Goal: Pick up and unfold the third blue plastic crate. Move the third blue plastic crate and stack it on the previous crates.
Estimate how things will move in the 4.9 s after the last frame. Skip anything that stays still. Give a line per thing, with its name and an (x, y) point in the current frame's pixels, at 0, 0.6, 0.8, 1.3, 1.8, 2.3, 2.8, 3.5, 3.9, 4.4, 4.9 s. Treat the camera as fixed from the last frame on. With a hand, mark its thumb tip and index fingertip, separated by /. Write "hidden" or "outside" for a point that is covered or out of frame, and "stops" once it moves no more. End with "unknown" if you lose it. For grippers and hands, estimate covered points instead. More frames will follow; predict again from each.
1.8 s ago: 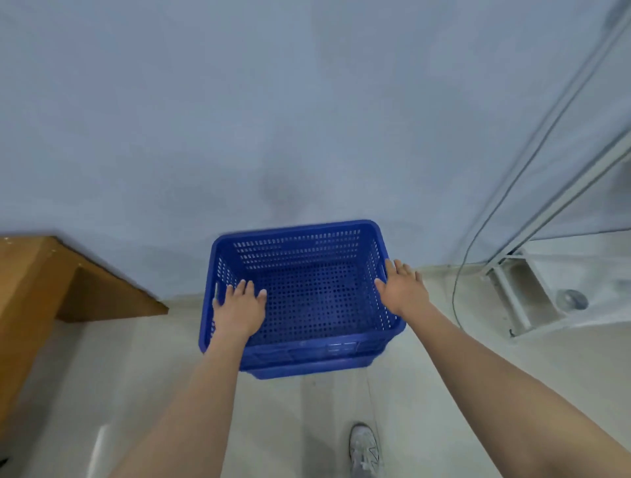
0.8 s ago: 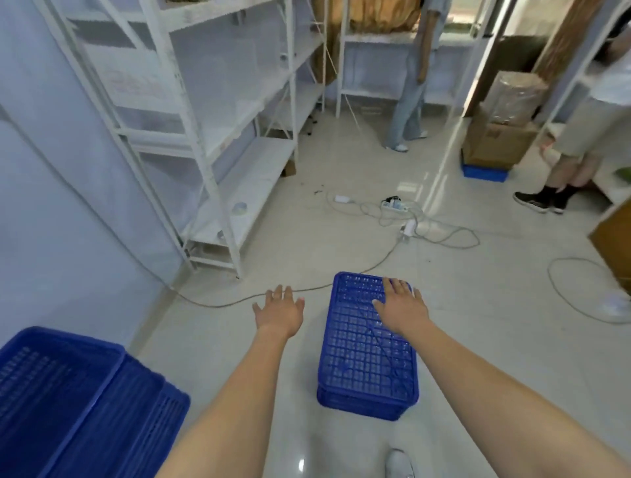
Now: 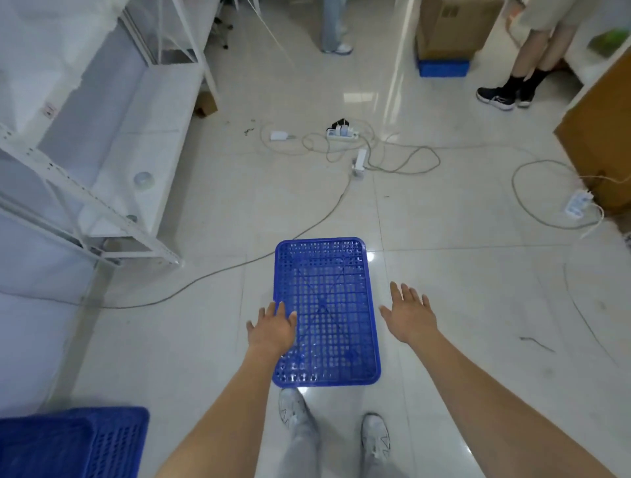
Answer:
blue perforated plastic crate: (325, 311) (325, 311) (323, 310) (341, 297) (337, 281) (312, 282) (346, 280) (358, 289) (357, 289) (353, 297) (319, 312)
left hand: (293, 312)/(281, 301) (292, 302)/(278, 293) (295, 309)/(272, 301) (311, 298)/(288, 289) (323, 282)/(316, 275) (290, 284)/(271, 278) (321, 291)/(311, 289) (310, 296)/(311, 293) (317, 284)/(311, 281) (307, 293)/(303, 286) (256, 316)/(248, 311)
right hand: (383, 303)/(395, 281) (359, 294)/(370, 282) (363, 300)/(380, 300) (380, 289)/(386, 298) (327, 268)/(334, 275) (344, 286)/(346, 298) (365, 274)/(373, 287) (332, 311)/(328, 312) (397, 282)/(406, 281) (398, 290)/(399, 290) (384, 281)/(383, 281)

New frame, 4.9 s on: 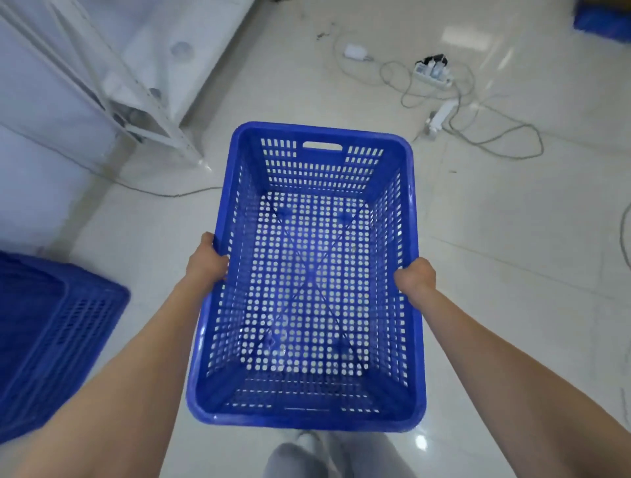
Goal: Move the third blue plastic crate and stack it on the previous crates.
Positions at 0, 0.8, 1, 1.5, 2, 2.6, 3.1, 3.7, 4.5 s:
blue perforated plastic crate: (311, 276) outside outside outside outside outside outside outside outside
left hand: (227, 254)/(221, 244) outside outside unknown
right hand: (405, 274)/(403, 272) (299, 380)/(300, 356) (232, 394)/(237, 363) outside outside outside outside outside outside

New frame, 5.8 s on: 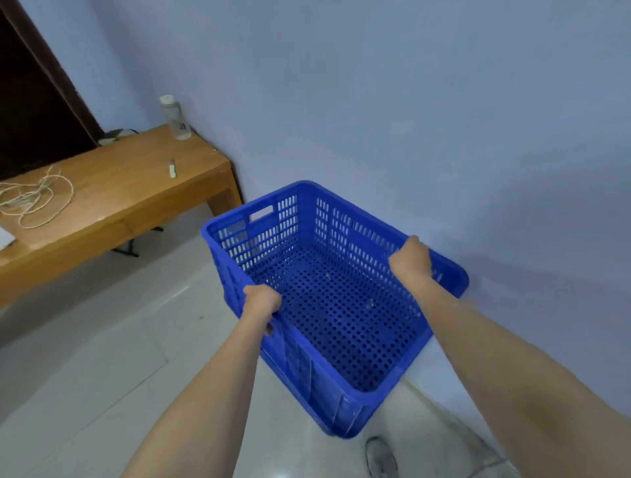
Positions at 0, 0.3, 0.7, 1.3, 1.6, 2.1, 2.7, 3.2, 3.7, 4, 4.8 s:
blue perforated plastic crate: (330, 301) (318, 304) (319, 295) (310, 285) (315, 279) (319, 282) (316, 280) (318, 281) (316, 278) (319, 280) (326, 282)
left hand: (271, 300)/(258, 299) (255, 290)/(257, 299) (255, 256)/(254, 263) (246, 215)/(247, 204) (263, 209)/(258, 204) (263, 211)/(256, 217) (258, 206)/(251, 216) (259, 209)/(253, 214) (259, 208)/(251, 212) (260, 214)/(255, 217) (267, 196)/(260, 202)
right hand: (400, 260)/(408, 246) (413, 306)/(457, 293) (409, 312)/(461, 313) (415, 307)/(428, 316) (410, 313)/(419, 320) (424, 318)/(425, 327) (425, 324)/(428, 337) (424, 322)/(425, 335) (421, 322)/(420, 333) (422, 322)/(423, 335) (428, 322)/(426, 344)

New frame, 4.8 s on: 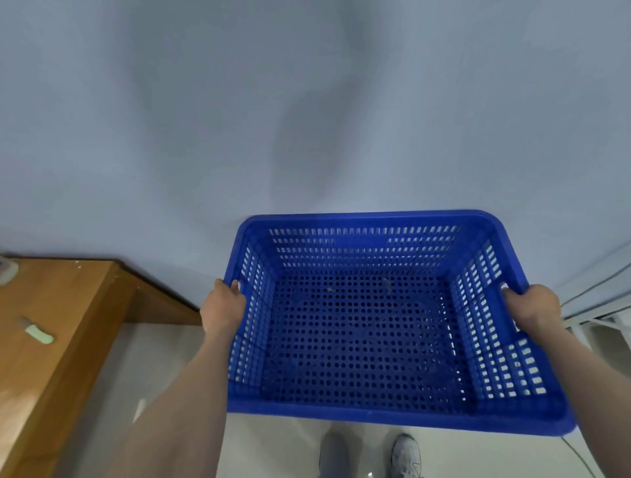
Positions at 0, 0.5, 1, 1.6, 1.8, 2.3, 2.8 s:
blue perforated plastic crate: (377, 321) (377, 327) (366, 326) (370, 325) (367, 326) (362, 334) (395, 373)
left hand: (234, 281)/(227, 293) (235, 290)/(226, 299) (238, 295)/(229, 305) (236, 294)/(229, 305) (237, 296)/(229, 304) (234, 300)/(224, 290) (279, 323)/(262, 299)
right hand: (504, 287)/(516, 307) (507, 298)/(513, 315) (504, 294)/(513, 314) (505, 300)/(514, 316) (506, 300)/(515, 315) (511, 301)/(539, 291) (523, 316)/(527, 288)

